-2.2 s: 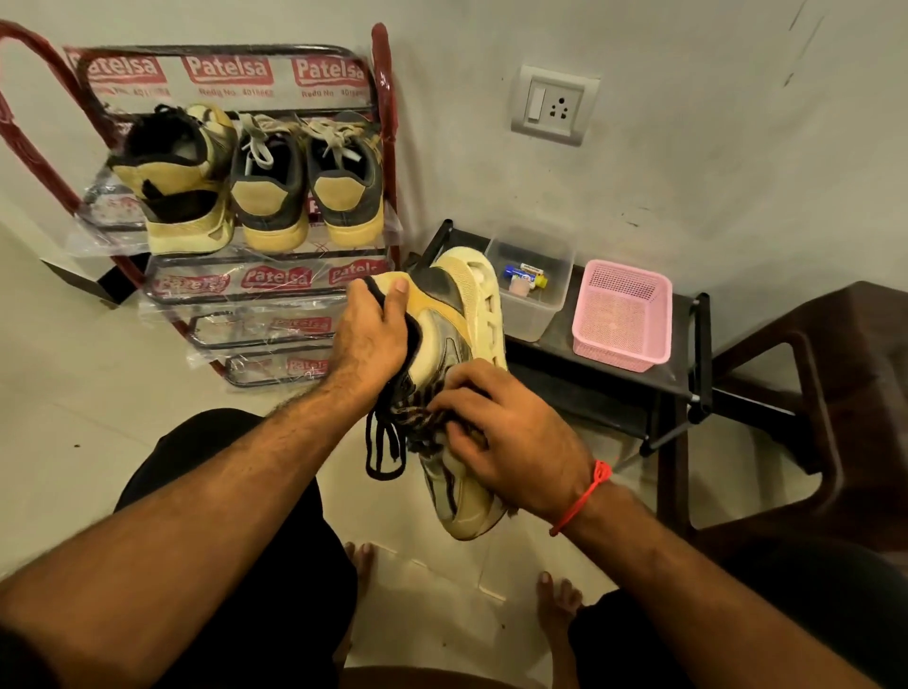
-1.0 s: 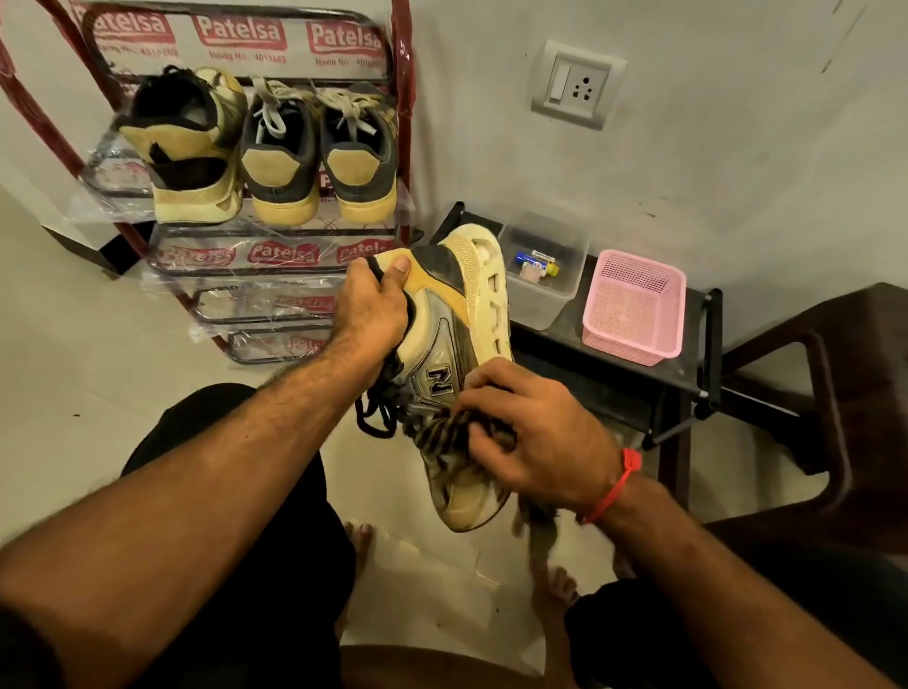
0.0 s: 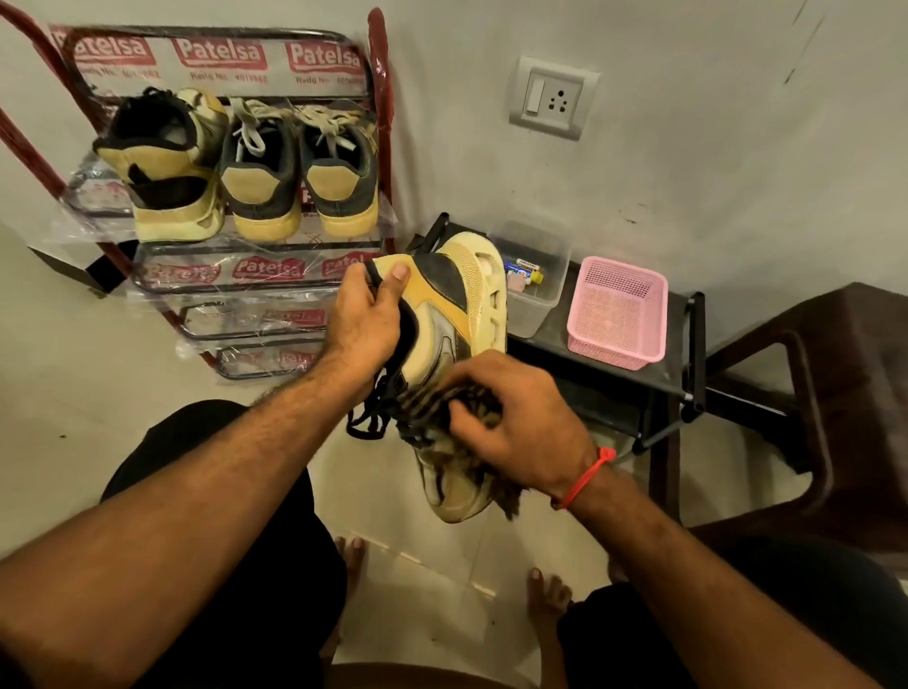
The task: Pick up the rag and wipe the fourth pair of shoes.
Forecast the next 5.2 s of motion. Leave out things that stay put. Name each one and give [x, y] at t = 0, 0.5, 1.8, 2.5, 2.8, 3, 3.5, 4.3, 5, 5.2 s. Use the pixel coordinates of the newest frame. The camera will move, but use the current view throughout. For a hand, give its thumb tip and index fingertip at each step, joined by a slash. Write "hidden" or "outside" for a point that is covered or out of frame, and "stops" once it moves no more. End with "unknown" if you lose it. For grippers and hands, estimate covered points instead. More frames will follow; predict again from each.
cream and grey sneaker with black laces: [448, 369] [471, 413] [458, 434] [491, 424] [497, 439] [504, 438] [495, 411] [431, 373] [450, 366] [448, 385]
brown checkered rag: [451, 419] [536, 318] [541, 434] [566, 413] [562, 423] [564, 423] [567, 403] [449, 399] [403, 477] [525, 349]
left hand: [399, 259]/[395, 271] [483, 313]/[461, 319] [477, 305]/[466, 324] [501, 402]/[491, 378] [502, 419]/[489, 393] [488, 400]/[486, 402] [512, 392]/[486, 376] [434, 284]/[429, 280] [439, 295]/[425, 313] [445, 294]/[423, 312]
right hand: [447, 397]/[446, 371] [541, 295]/[547, 286] [504, 374]/[491, 364] [535, 355]/[521, 348] [527, 370]/[510, 365] [527, 373]/[508, 371] [539, 347]/[523, 347] [447, 420]/[424, 381] [429, 442]/[413, 430] [511, 340]/[498, 325]

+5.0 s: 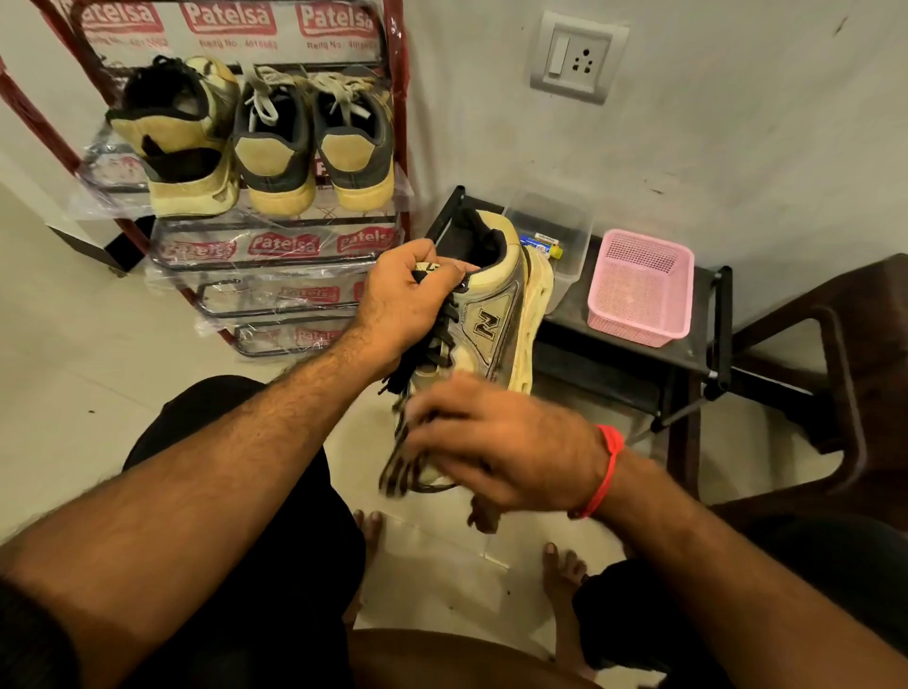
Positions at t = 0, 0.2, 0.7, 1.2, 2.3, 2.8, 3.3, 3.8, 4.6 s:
cream and grey sneaker with black laces: [471, 341] [469, 360] [446, 356] [450, 347] [457, 361] [454, 353] [467, 357] [468, 349] [484, 346]
brown checkered rag: [426, 452] [548, 323] [499, 337] [451, 437] [531, 386] [472, 445] [457, 461] [456, 461] [503, 358]
left hand: [459, 268]/[446, 287] [466, 267]/[444, 286] [442, 259]/[423, 276] [439, 265]/[425, 280] [449, 276]/[421, 282] [453, 278]/[428, 287] [459, 281]/[433, 290] [463, 274]/[435, 283] [471, 272]/[452, 288]
right hand: [452, 417]/[435, 405] [535, 314]/[521, 299] [476, 390]/[487, 299] [462, 445]/[431, 408] [521, 403]/[499, 383] [477, 469]/[453, 454] [468, 486]/[436, 467] [476, 463]/[446, 438] [503, 370]/[487, 348]

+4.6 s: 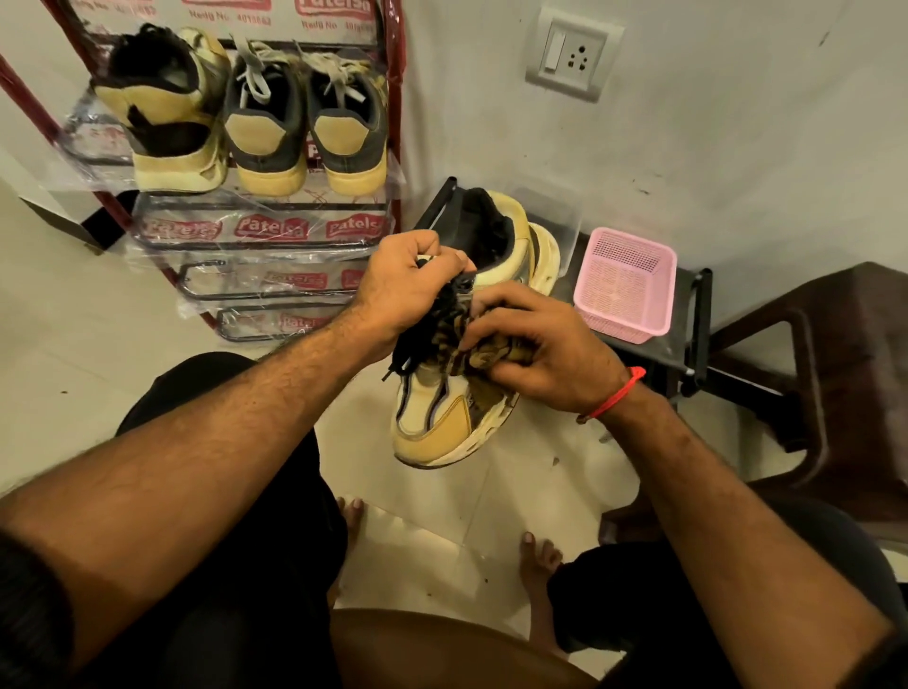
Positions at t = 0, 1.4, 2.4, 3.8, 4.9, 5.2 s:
cream and grey sneaker with black laces: [471, 334] [486, 382] [451, 339] [491, 279] [492, 307] [496, 311]
brown checkered rag: [490, 345] [557, 363] [499, 350] [562, 281] [529, 292] [575, 257]
left hand: [461, 260]/[442, 275] [521, 338]/[486, 336] [477, 276]/[452, 302] [484, 275]/[490, 263] [464, 272]/[459, 273] [468, 282]/[475, 285]
right hand: [490, 357]/[475, 335] [529, 359]/[534, 292] [502, 359]/[494, 319] [584, 304]/[581, 254] [538, 308]/[525, 280] [583, 284]/[577, 246]

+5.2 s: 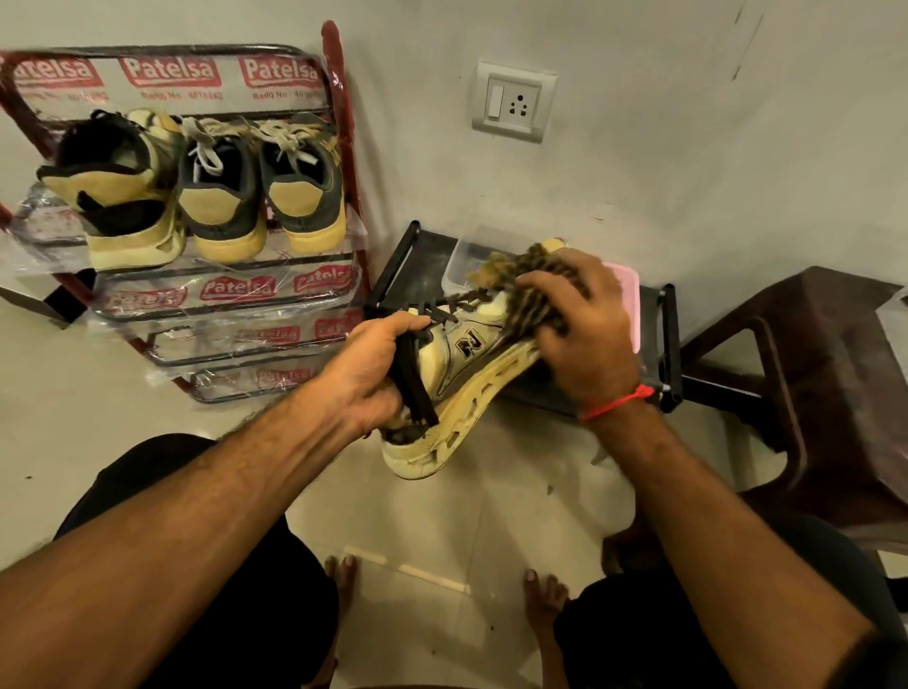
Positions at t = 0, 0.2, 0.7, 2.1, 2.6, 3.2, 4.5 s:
cream and grey sneaker with black laces: [463, 355] [455, 358] [459, 366] [440, 324] [428, 327] [441, 305] [467, 315]
brown checkered rag: [532, 296] [470, 353] [497, 343] [563, 303] [552, 312] [562, 306] [571, 307]
left hand: [432, 330]/[439, 331] [421, 327]/[440, 332] [430, 334]/[443, 341] [395, 304]/[402, 306] [399, 304]/[415, 310] [430, 311]/[438, 309] [452, 335]/[456, 321]
right hand: [544, 321]/[532, 285] [466, 385]/[455, 359] [502, 358]/[488, 326] [564, 320]/[558, 285] [541, 334]/[531, 300] [543, 325]/[536, 292] [577, 327]/[559, 293]

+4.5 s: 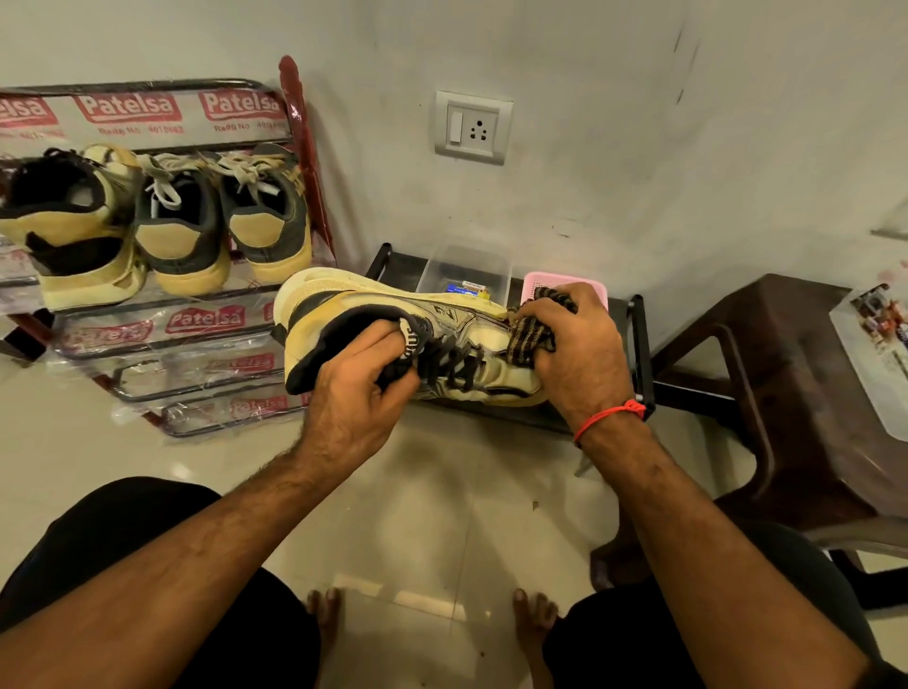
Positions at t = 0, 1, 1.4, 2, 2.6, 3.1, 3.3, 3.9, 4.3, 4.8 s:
cream and grey sneaker with black laces: [430, 341] [419, 348] [408, 348] [400, 413] [395, 409] [418, 426] [431, 426] [447, 384] [440, 392] [455, 400]
brown checkered rag: [535, 327] [479, 353] [536, 362] [497, 367] [470, 365] [481, 360] [488, 357] [391, 459] [503, 341] [531, 333]
left hand: [415, 362]/[419, 347] [431, 385]/[436, 370] [393, 352]/[402, 330] [427, 397]/[409, 385] [392, 351]/[385, 350] [412, 387]/[403, 385] [418, 378]/[420, 369] [407, 333]/[414, 345] [412, 341]/[413, 348] [429, 379]/[436, 362]
right hand: [542, 346]/[522, 313] [474, 355]/[454, 318] [547, 364]/[523, 335] [491, 374]/[489, 342] [458, 373]/[458, 323] [478, 368]/[471, 324] [488, 364]/[475, 323] [385, 458]/[367, 420] [511, 354]/[493, 310] [545, 345]/[520, 305]

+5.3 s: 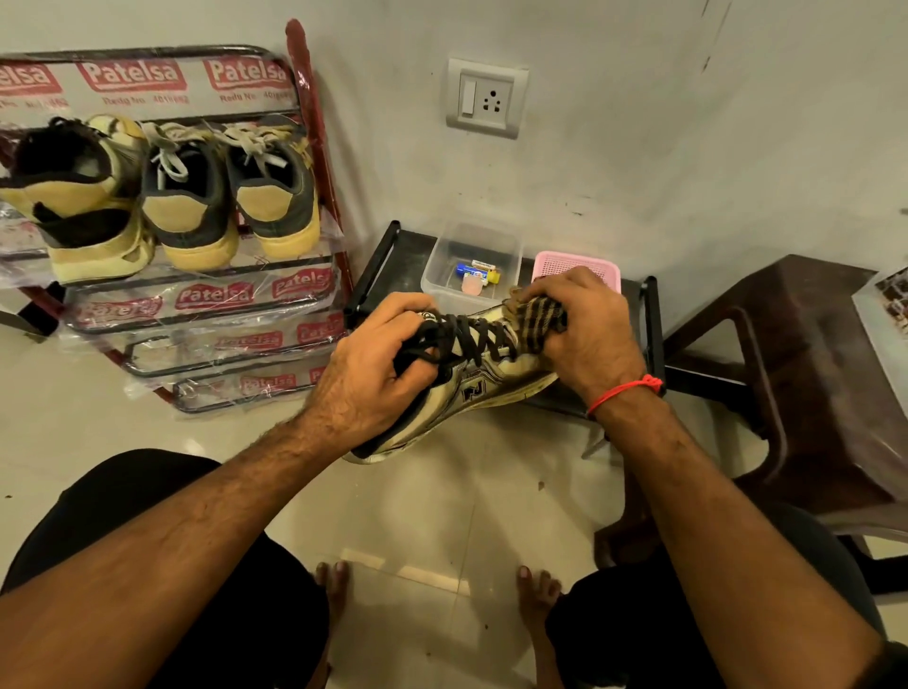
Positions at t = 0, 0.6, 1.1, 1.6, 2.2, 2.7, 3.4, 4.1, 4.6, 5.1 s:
cream and grey sneaker with black laces: [465, 372] [414, 320] [423, 347] [426, 371] [448, 360] [411, 361] [408, 373] [391, 417] [376, 423] [397, 364]
brown checkered rag: [536, 320] [379, 425] [430, 394] [516, 328] [515, 334] [452, 372] [513, 327] [436, 395] [463, 383] [394, 424]
left hand: [432, 356]/[434, 338] [344, 274]/[356, 288] [371, 283]/[383, 304] [370, 288]/[385, 309] [465, 351]/[461, 372] [408, 318]/[424, 299] [417, 283]/[425, 329] [413, 323]/[402, 366] [426, 337]/[414, 351] [348, 285]/[373, 288]
right hand: [544, 327]/[528, 293] [382, 444]/[356, 407] [420, 404]/[405, 364] [505, 344]/[492, 303] [492, 330]/[497, 307] [429, 385]/[420, 339] [499, 333]/[496, 299] [431, 410]/[415, 353] [465, 390]/[442, 339] [405, 448]/[385, 396]

